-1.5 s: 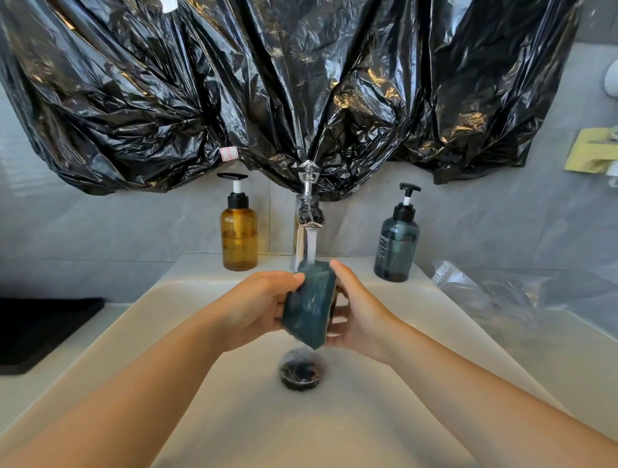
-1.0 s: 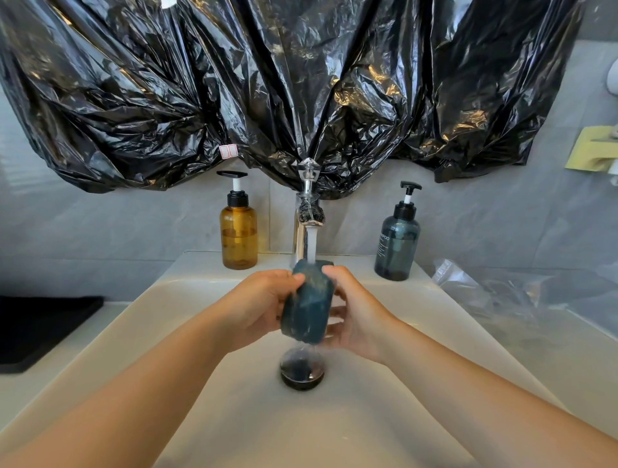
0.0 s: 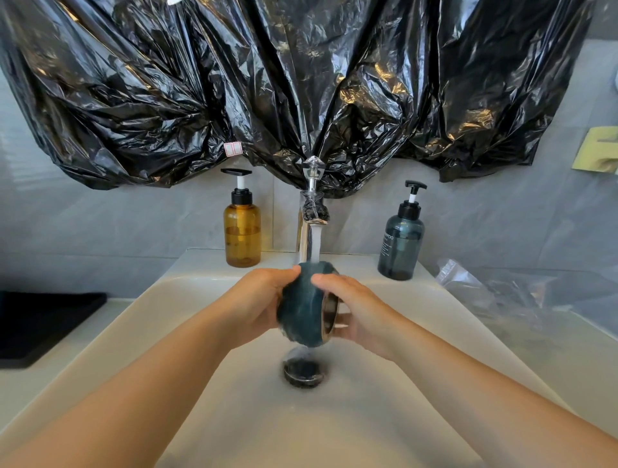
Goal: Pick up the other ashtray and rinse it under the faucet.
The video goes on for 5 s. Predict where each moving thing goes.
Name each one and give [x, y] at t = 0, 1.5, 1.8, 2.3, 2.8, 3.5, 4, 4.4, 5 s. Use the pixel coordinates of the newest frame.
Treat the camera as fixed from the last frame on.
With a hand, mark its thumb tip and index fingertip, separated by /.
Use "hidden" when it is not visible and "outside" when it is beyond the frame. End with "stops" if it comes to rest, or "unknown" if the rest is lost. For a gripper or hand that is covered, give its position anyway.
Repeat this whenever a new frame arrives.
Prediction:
dark teal ceramic ashtray: [307, 303] [313, 292] [322, 290] [309, 295] [300, 287] [309, 279] [318, 283] [312, 293] [307, 301]
left hand: [301, 272]/[312, 277] [295, 262]/[303, 270] [296, 269]/[309, 270] [280, 274]/[289, 276] [273, 270]/[278, 276] [280, 249]/[304, 278] [288, 256]/[296, 290] [278, 257]/[281, 281] [256, 243]/[260, 266]
right hand: [312, 274]/[310, 281] [339, 266]/[316, 287] [348, 265]/[336, 284] [334, 278]/[317, 291] [332, 265]/[316, 273] [331, 265]/[324, 247] [345, 259]/[330, 291] [330, 275]/[324, 308] [326, 287]/[318, 310]

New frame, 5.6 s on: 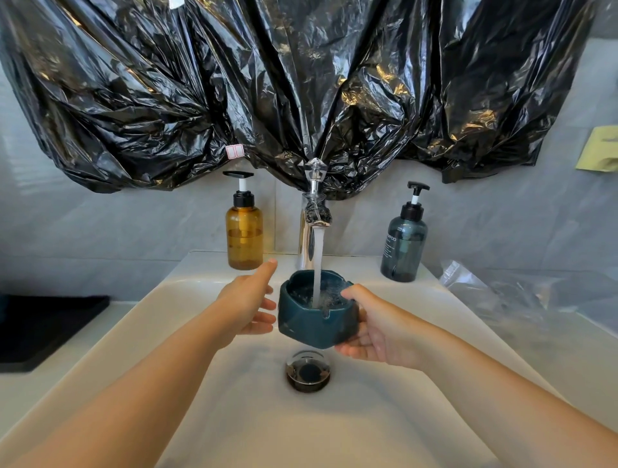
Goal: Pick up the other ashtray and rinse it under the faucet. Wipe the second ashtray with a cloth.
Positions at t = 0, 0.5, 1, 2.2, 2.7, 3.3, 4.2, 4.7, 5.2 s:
dark teal ceramic ashtray: [318, 308] [306, 299] [288, 263] [322, 335] [314, 316] [297, 305] [319, 285] [374, 343] outside
chrome faucet lever: [315, 173] [315, 173] [315, 173] [315, 173] [315, 173] [315, 170] [316, 194] stops
left hand: [273, 258]/[274, 289] [304, 281]/[289, 292] [302, 282]/[282, 251] [311, 291]/[310, 308] [299, 281]/[298, 295] [284, 271]/[277, 284] [331, 297]/[323, 246] [370, 293]/[354, 290] outside
right hand: [336, 293]/[328, 318] [343, 275]/[340, 307] [351, 268]/[350, 288] [366, 266]/[360, 291] [369, 257]/[360, 277] [310, 172]/[311, 153] [401, 273]/[401, 248] [510, 317]/[489, 307] outside

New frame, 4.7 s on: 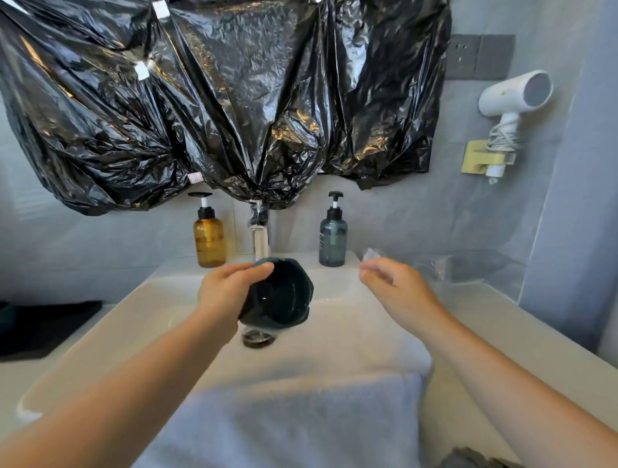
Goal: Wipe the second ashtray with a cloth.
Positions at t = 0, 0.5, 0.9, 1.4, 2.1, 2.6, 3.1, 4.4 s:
dark teal ceramic ashtray: [277, 294] [320, 418] [333, 454] [317, 322] [281, 301] [282, 314] [284, 315] [287, 327]
gray cleaning cloth: [473, 459] [473, 459] outside [431, 319] [368, 316] [367, 348] [362, 317] [334, 341]
left hand: [273, 264]/[264, 264] [294, 379]/[287, 385] [305, 414]/[290, 414] [296, 285]/[292, 296] [265, 277]/[263, 283] [271, 287]/[266, 289] [272, 287]/[267, 291] [288, 295]/[272, 293]
right hand: [360, 273]/[355, 270] [466, 430]/[503, 462] outside [465, 242]/[454, 271] [365, 246]/[366, 266] [332, 326]/[352, 309] [357, 267]/[350, 274] [311, 317]/[314, 309]

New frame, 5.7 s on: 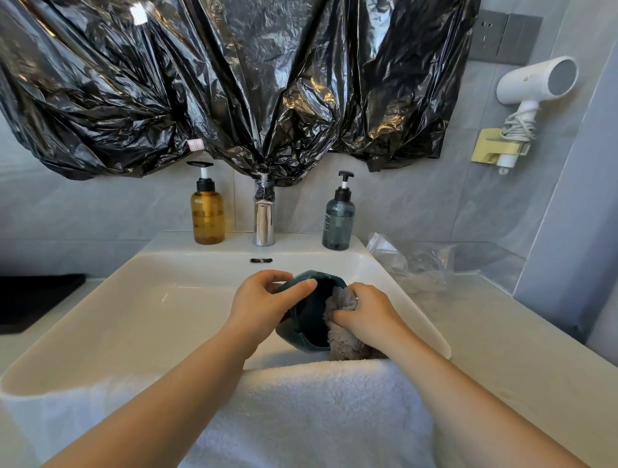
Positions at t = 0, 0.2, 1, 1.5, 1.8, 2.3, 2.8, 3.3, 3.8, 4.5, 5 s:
dark teal ceramic ashtray: [310, 311] [326, 286] [323, 285] [319, 293] [329, 279] [322, 288] [331, 279] [319, 291] [318, 289] [323, 281] [321, 289]
left hand: [313, 277]/[294, 272] [326, 297]/[301, 287] [324, 287]/[309, 278] [316, 288]/[310, 289] [334, 295]/[309, 282] [322, 284]/[312, 271] [333, 297]/[313, 285] [326, 283]/[307, 275] [318, 289]/[307, 283] [322, 282]/[306, 282] [325, 282]/[304, 284]
right hand: [331, 311]/[336, 302] [339, 296]/[343, 295] [342, 294]/[349, 299] [338, 292]/[339, 284] [349, 285]/[353, 284] [335, 299]/[349, 282] [348, 289]/[352, 284] [340, 292]/[346, 292] [330, 295]/[341, 294] [328, 298]/[339, 308] [338, 293]/[347, 299]

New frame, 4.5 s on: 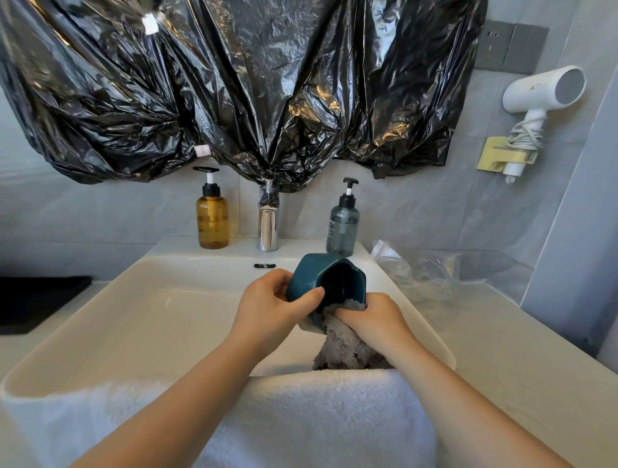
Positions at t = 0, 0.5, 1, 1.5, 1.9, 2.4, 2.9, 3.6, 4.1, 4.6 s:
dark teal ceramic ashtray: [326, 288] [324, 296] [325, 283] [322, 303] [327, 295] [328, 293] [331, 283] [321, 300] [325, 297] [310, 304]
gray cleaning cloth: [347, 341] [344, 338] [349, 339] [345, 337] [348, 337] [349, 331] [349, 330] [347, 333] [346, 332] [344, 324]
left hand: [325, 289]/[308, 288] [328, 289]/[307, 291] [320, 286]/[312, 276] [321, 287]/[306, 296] [335, 297]/[306, 275] [326, 294]/[309, 296] [329, 295]/[316, 287] [323, 291]/[310, 279] [323, 291]/[315, 290] [305, 278]/[296, 301]
right hand: [331, 306]/[341, 316] [341, 301]/[350, 306] [335, 286]/[349, 300] [339, 312]/[345, 282] [347, 305]/[349, 293] [349, 289]/[356, 253] [347, 295]/[351, 280] [350, 295]/[349, 290] [346, 291]/[351, 283] [341, 289]/[356, 274]

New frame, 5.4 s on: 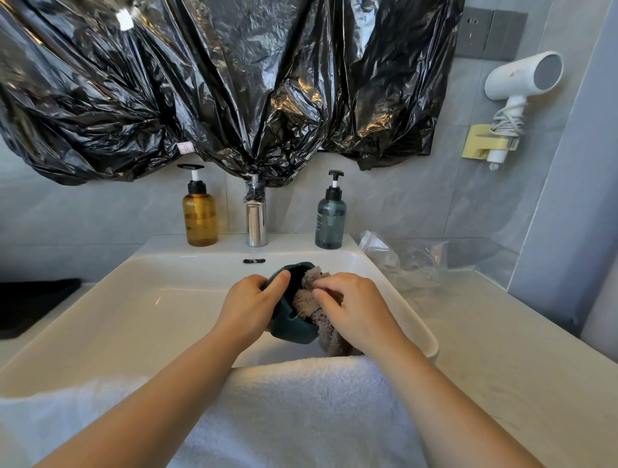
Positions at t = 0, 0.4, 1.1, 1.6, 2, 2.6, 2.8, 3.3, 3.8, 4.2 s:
dark teal ceramic ashtray: [293, 302] [283, 292] [295, 299] [286, 290] [285, 290] [289, 299] [289, 300] [290, 297] [289, 297] [293, 293]
gray cleaning cloth: [318, 308] [312, 296] [315, 293] [311, 288] [308, 288] [305, 280] [308, 275] [312, 276] [307, 269] [311, 286]
left hand: [286, 268]/[281, 291] [274, 261]/[271, 285] [283, 264]/[288, 287] [267, 255]/[275, 280] [267, 256]/[273, 282] [276, 260]/[282, 285] [278, 262]/[286, 284] [276, 261]/[280, 288] [277, 265]/[279, 291] [283, 265]/[275, 293]
right hand: [315, 288]/[307, 281] [297, 322]/[304, 262] [291, 338]/[288, 268] [290, 324]/[301, 255] [287, 319]/[308, 257] [277, 336]/[277, 277] [279, 337]/[271, 276] [278, 328]/[295, 324] [268, 318]/[273, 278] [269, 320]/[286, 316]

